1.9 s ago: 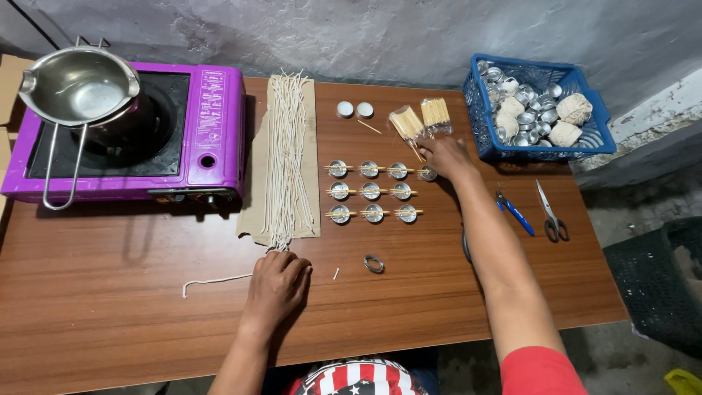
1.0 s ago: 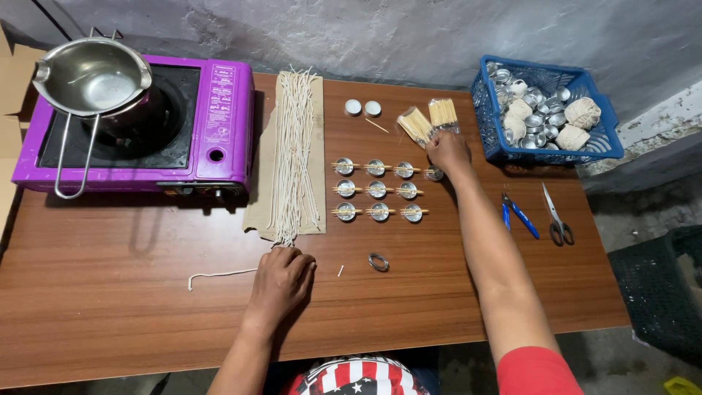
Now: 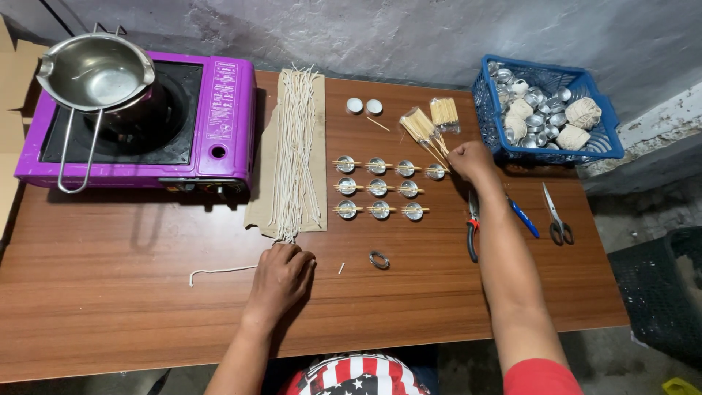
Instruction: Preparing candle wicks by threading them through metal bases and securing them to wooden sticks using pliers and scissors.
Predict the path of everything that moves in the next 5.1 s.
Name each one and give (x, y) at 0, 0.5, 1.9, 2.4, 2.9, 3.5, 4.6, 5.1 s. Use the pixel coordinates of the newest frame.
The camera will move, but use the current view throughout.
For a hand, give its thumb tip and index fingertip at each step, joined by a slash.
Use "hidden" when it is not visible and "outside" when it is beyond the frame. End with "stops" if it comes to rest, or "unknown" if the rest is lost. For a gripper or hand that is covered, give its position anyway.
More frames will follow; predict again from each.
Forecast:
pair of wooden toothpicks: (442, 148) (398, 205) (361, 248) (360, 247) (360, 247) (363, 253) (359, 248) (366, 254)
left hand: (312, 263)/(310, 260) (341, 252)/(343, 245) (353, 246)/(347, 237) (352, 245)/(346, 241) (351, 247)/(345, 241) (357, 254)/(356, 254) (351, 252)/(351, 250) (361, 256)/(363, 259)
right hand: (451, 160)/(450, 160) (411, 216)/(407, 211) (371, 258)/(368, 250) (368, 251)/(366, 244) (370, 251)/(368, 246) (371, 257)/(370, 250) (384, 269)/(381, 263) (387, 253)/(383, 248)

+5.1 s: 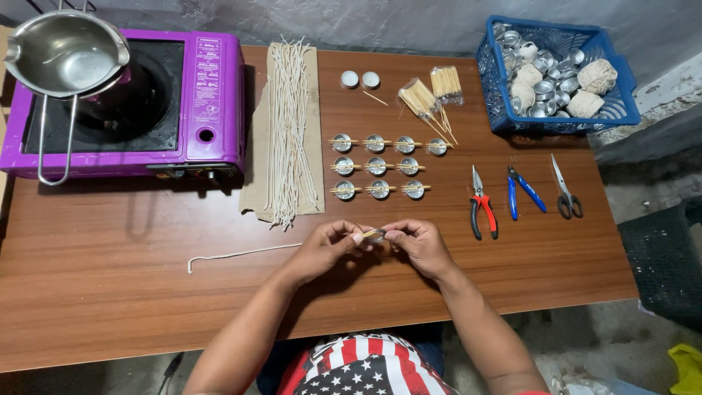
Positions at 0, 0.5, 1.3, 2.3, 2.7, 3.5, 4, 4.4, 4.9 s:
pair of wooden toothpicks: (365, 235) (363, 227) (362, 228) (363, 232) (374, 246) (376, 261) (385, 269) (376, 240) (374, 233)
small coil of metal wire: (376, 236) (372, 239) (372, 236) (373, 241) (376, 251) hidden hidden (387, 249) (378, 261)
left hand: (360, 238)/(362, 240) (359, 232)/(362, 234) (358, 231)/(359, 233) (361, 234)/(363, 236) (371, 247)/(371, 246) (372, 257)/(371, 257) (379, 265)/(375, 263) (368, 241)/(369, 239) (367, 237)/(367, 235)
right hand: (387, 233)/(383, 228) (378, 247)/(375, 229) (382, 239)/(380, 234) (377, 241)/(378, 232) (380, 244)/(381, 237) (389, 232)/(390, 224) (385, 238)/(383, 234) (394, 231)/(392, 223) (376, 244)/(371, 242)

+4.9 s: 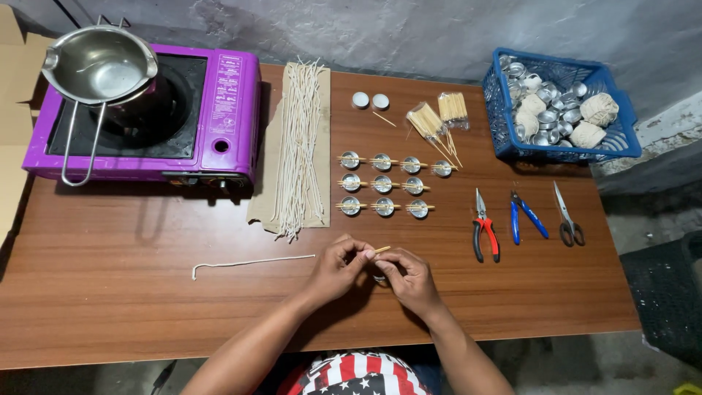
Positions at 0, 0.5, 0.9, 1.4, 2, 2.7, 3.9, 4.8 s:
pair of wooden toothpicks: (378, 250) (382, 253) (382, 255) (383, 260) (383, 264) (382, 278) (372, 254) (378, 282)
left hand: (371, 253)/(372, 252) (374, 255)/(375, 254) (375, 259)/(375, 256) (374, 261)/(375, 258) (375, 264)/(376, 261) (372, 279)/(373, 282) (364, 253)/(366, 255) (368, 280)/(368, 282)
right hand: (379, 261)/(375, 258) (380, 260)/(378, 260) (381, 262)/(383, 263) (377, 267)/(380, 261) (375, 270)/(377, 265) (386, 271)/(382, 270) (374, 262)/(370, 262) (381, 274)/(379, 272)

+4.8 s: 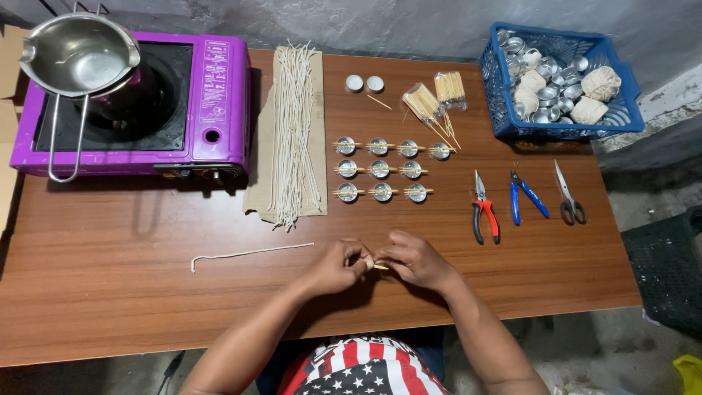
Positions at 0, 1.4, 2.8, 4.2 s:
pair of wooden toothpicks: (377, 267) (367, 237) (364, 249) (372, 242)
left hand: (367, 265)/(367, 267) (355, 235)/(358, 237) (360, 248)/(360, 249) (362, 244)/(365, 244)
right hand: (379, 259)/(378, 257) (368, 245)/(367, 242) (370, 251)/(376, 253) (382, 243)/(377, 247)

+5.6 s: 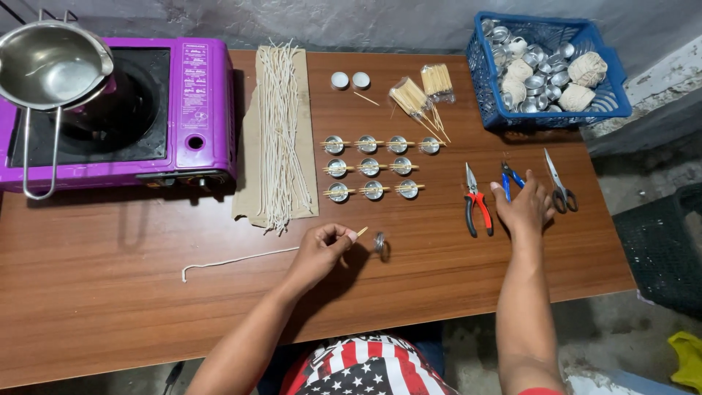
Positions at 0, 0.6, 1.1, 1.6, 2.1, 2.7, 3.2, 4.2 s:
small coil of metal wire: (380, 242) (375, 227) (381, 227) (384, 230) (382, 231) (374, 241) (373, 253) (373, 253)
blue-handled wire cutters: (510, 180) (514, 190) (377, 272) (371, 268) (373, 270) (375, 276) (479, 201) (508, 188)
left hand: (354, 236)/(355, 237) (349, 232)/(350, 232) (348, 232)/(351, 231) (352, 231)/(354, 232) (354, 233)/(355, 233) (355, 234)/(357, 233) (353, 233)/(354, 232) (362, 249)/(364, 249)
right hand: (493, 186)/(530, 173) (514, 196)/(518, 179) (384, 268)/(362, 264) (377, 261)/(358, 257) (376, 261)/(359, 259) (379, 268)/(361, 266) (473, 206)/(481, 188) (384, 240)/(379, 227)

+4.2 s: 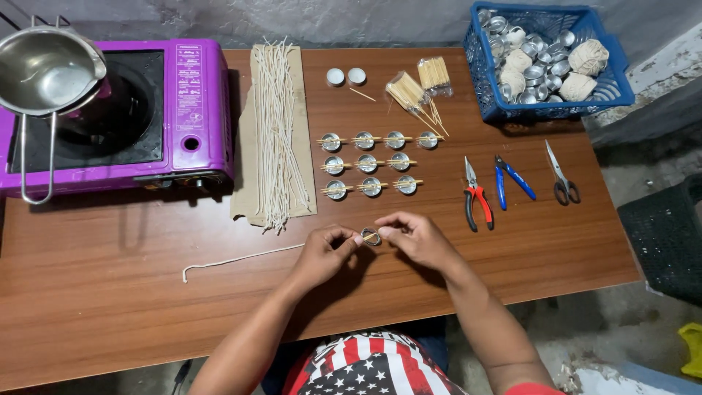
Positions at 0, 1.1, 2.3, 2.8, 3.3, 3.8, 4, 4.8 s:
left hand: (361, 244)/(363, 244) (359, 241)/(358, 236) (363, 246)/(364, 241) (365, 250)/(363, 241) (358, 250)/(358, 244) (357, 241)/(354, 238) (360, 245)/(363, 241) (352, 231)/(352, 235)
right hand: (383, 235)/(378, 223) (373, 236)/(367, 232) (373, 241)/(368, 240) (373, 243)/(368, 241) (375, 243)/(371, 242) (379, 237)/(374, 234) (378, 236)/(373, 234) (459, 200)/(479, 206)

